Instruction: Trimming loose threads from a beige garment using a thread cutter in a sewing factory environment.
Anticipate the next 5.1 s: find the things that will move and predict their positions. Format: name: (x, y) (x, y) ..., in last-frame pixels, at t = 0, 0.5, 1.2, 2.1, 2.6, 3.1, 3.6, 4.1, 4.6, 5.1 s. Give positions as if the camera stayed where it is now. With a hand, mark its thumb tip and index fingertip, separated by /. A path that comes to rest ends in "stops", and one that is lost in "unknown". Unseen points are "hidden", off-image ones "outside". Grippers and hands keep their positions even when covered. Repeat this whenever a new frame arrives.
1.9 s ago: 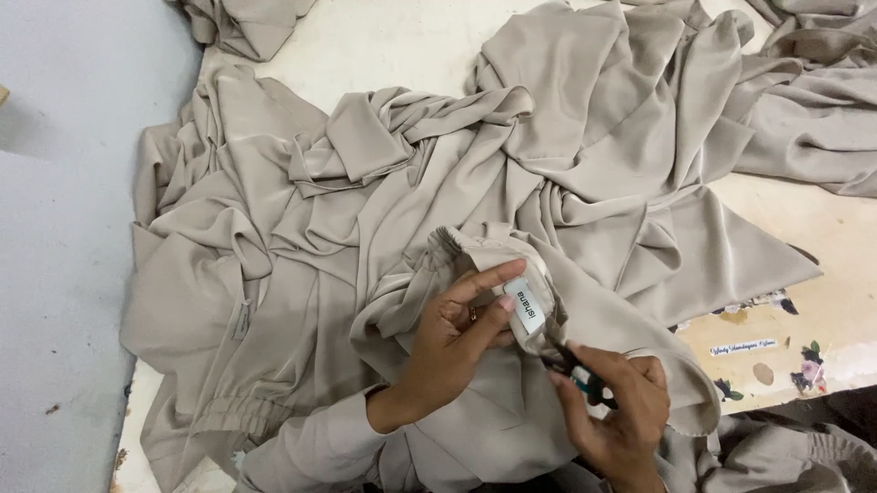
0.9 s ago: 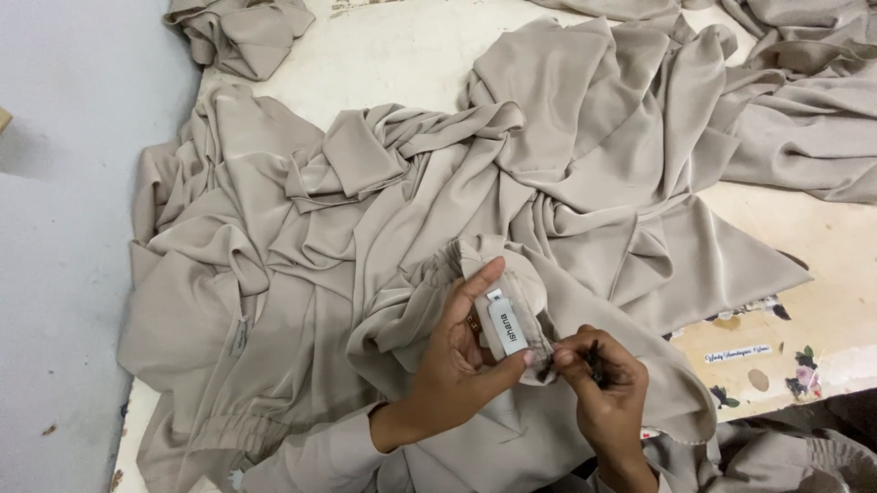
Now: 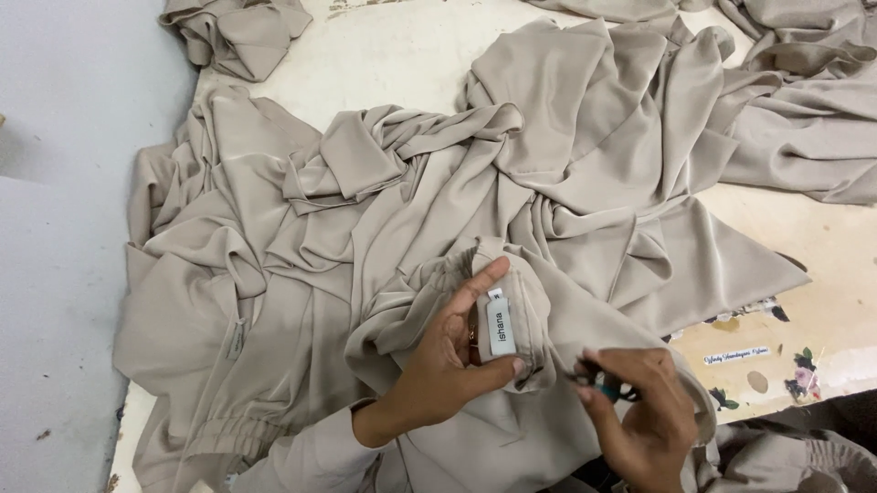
black and teal thread cutter: (603, 385) (575, 371) (572, 367) (553, 372) (582, 393) (652, 416) (592, 372) (630, 356) (588, 389) (664, 300)
left hand: (523, 362)/(509, 262) (529, 368)/(519, 270) (528, 369)/(519, 271) (518, 361)/(527, 278) (515, 356)/(509, 269) (514, 347)/(469, 231) (471, 350)/(506, 336) (491, 330)/(507, 288) (509, 331)/(485, 331) (527, 385)/(507, 374)
right hand: (574, 381)/(594, 353) (564, 374)/(564, 358) (574, 367)/(573, 355) (584, 356)/(559, 354) (539, 390)/(571, 357) (620, 375)/(616, 396) (541, 389)/(536, 364) (585, 341)/(579, 347) (533, 351)/(544, 328) (653, 299)/(624, 267)

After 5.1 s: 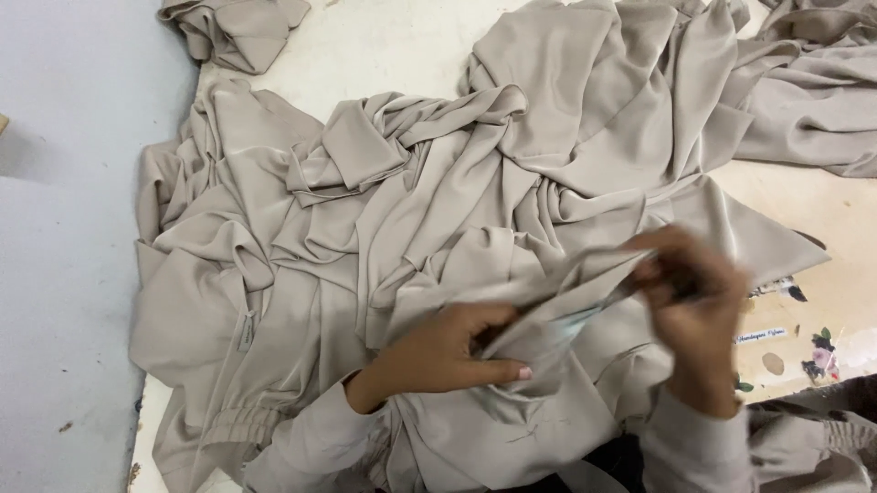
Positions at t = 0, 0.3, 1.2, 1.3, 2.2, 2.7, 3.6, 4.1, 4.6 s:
black and teal thread cutter: (671, 285) (681, 282) (597, 366) (591, 374) (587, 342) (585, 349) (623, 335) (607, 330) (558, 381)
beige garment with elastic waistband: (534, 377) (549, 366) (514, 357) (518, 352) (523, 372) (526, 377) (513, 354) (500, 354) (513, 321)
left hand: (531, 374)/(512, 363) (519, 330)/(530, 332) (406, 268)/(481, 255) (404, 267)/(470, 238) (515, 334)/(510, 278) (517, 335)/(517, 288) (454, 270)/(438, 278) (422, 264)/(410, 256) (518, 333)/(508, 383)
right hand: (661, 284)/(629, 252) (623, 248)/(639, 230) (564, 333)/(562, 326) (593, 318)/(589, 317) (565, 340)/(579, 326) (558, 354)/(567, 339) (580, 330)/(584, 305) (570, 307)/(568, 314) (548, 329)/(533, 336)

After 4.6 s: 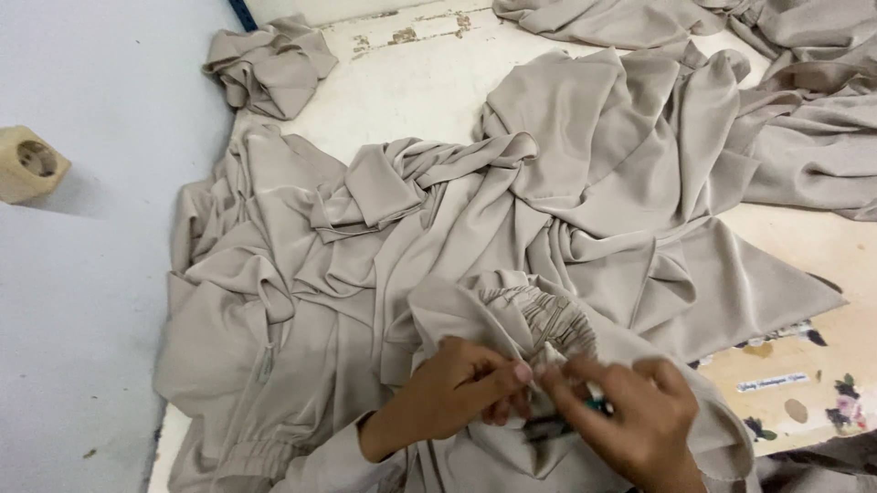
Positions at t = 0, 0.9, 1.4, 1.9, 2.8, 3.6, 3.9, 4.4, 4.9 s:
black and teal thread cutter: (573, 416) (619, 373) (601, 370) (584, 369) (655, 405) (583, 365) (587, 369) (590, 377) (591, 378)
beige garment with elastic waistband: (528, 356) (548, 401) (541, 405) (540, 414) (532, 394) (540, 400) stops
left hand: (533, 367)/(523, 417) (542, 377)/(537, 339) (538, 384)/(532, 360) (544, 395)/(542, 365) (521, 355)/(518, 319) (540, 377)/(541, 349) (544, 379)/(543, 349) (540, 376)/(538, 342) (549, 372)/(555, 351)
right hand: (562, 364)/(548, 371) (598, 376)/(603, 354) (588, 371)/(597, 358) (590, 370)/(592, 362) (592, 403)/(615, 370) (587, 366)/(600, 352) (590, 371)/(604, 354) (591, 374)/(602, 357) (586, 374)/(595, 361)

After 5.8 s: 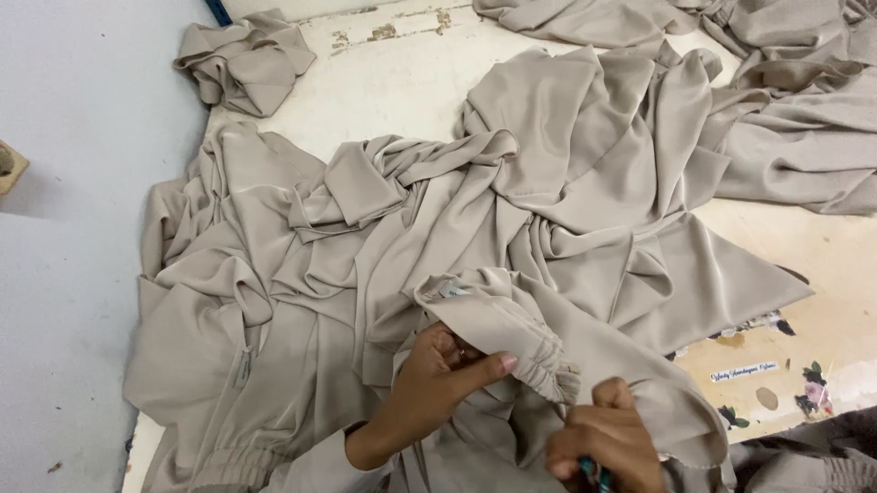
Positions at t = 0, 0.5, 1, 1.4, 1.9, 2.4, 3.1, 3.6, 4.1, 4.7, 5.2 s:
black and teal thread cutter: (595, 472) (560, 372) (560, 374) (556, 382) (555, 383) (550, 386) (543, 383) (584, 393) (589, 382) (575, 383) (578, 381)
beige garment with elastic waistband: (518, 397) (505, 398) (512, 400) (507, 404) (508, 405) (506, 408) (504, 405) (516, 397) (520, 419) stops
left hand: (516, 358)/(517, 338) (511, 359)/(513, 336) (516, 359)/(516, 337) (516, 363)/(515, 332) (512, 357)/(511, 333) (513, 357)/(511, 331) (510, 357)/(507, 325) (503, 359)/(455, 363) (530, 396)/(517, 384) (525, 376)/(525, 373) (510, 356)/(506, 348)
right hand: (553, 445)/(550, 460) (556, 372)/(566, 360) (567, 371)/(577, 361) (560, 378)/(571, 372) (559, 382)/(566, 374) (556, 380)/(562, 375) (554, 379)/(559, 377) (561, 383)/(553, 351) (545, 383)/(539, 368) (553, 388)/(553, 369) (559, 384)/(570, 369)

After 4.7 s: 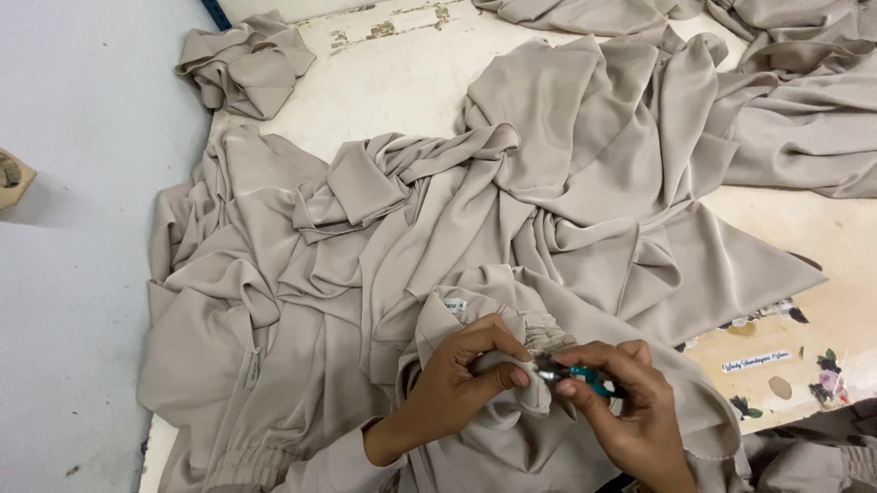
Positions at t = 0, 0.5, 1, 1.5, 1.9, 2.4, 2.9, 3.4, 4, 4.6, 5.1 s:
black and teal thread cutter: (581, 377) (584, 374) (569, 386) (564, 373) (564, 379) (557, 368) (563, 372) (571, 388) (560, 382) (578, 370) (621, 390)
beige garment with elastic waistband: (528, 411) (522, 408) (520, 409) (520, 406) (521, 406) (512, 405) (517, 405) (518, 406) (512, 412) (511, 410) (532, 369)
left hand: (530, 371)/(529, 367) (514, 351)/(510, 343) (510, 344)/(501, 340) (520, 357)/(506, 349) (517, 355)/(513, 346) (509, 348)/(507, 339) (518, 355)/(512, 354) (509, 344)/(504, 353) (506, 344)/(514, 350) (513, 353)/(520, 349) (546, 418)/(566, 398)
right hand: (559, 382)/(558, 363) (564, 378)/(575, 362) (557, 387)/(567, 377) (563, 370)/(570, 364) (551, 386)/(557, 364) (558, 369)/(569, 358) (550, 374)/(562, 364) (556, 398)/(556, 370) (551, 386)/(557, 371) (561, 373)/(573, 356) (583, 389)/(564, 328)

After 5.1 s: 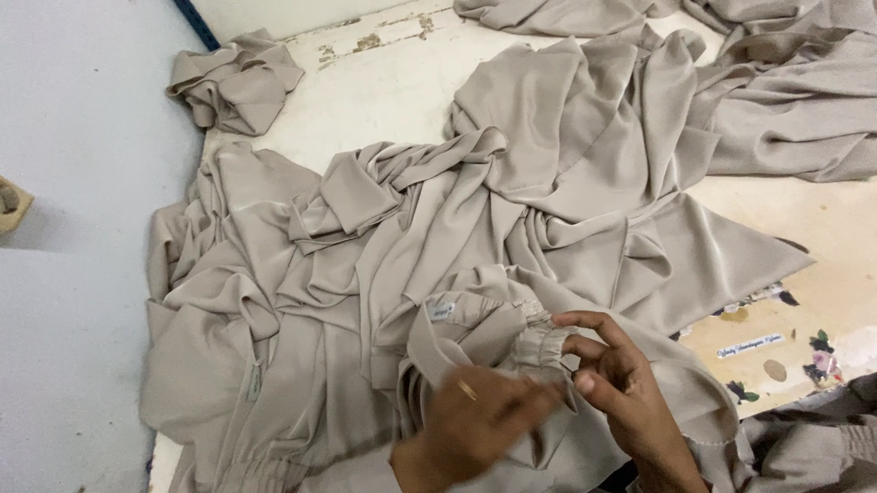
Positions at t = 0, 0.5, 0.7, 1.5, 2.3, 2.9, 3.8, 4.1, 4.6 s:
black and teal thread cutter: (614, 378) (641, 387) (656, 383) (674, 365) (744, 429) (629, 405) (558, 364) (601, 384) (675, 360)
beige garment with elastic waistband: (528, 363) (564, 400) (560, 419) (585, 429) (532, 389) (526, 407) (513, 394) (513, 392) (494, 391)
left hand: (543, 409)/(562, 388) (555, 424)/(552, 411) (571, 374)/(595, 332) (568, 359)/(530, 355) (468, 279)/(470, 279) (496, 296)/(497, 283) (490, 298)/(497, 278) (490, 296)/(501, 278) (421, 269)/(432, 264)
right hand: (577, 379)/(556, 321) (587, 391)/(580, 349) (605, 383)/(585, 351) (646, 361)/(629, 355) (681, 416)/(677, 428) (583, 402)/(579, 410) (533, 357)/(545, 366) (565, 361)/(555, 370) (666, 363)/(642, 333)

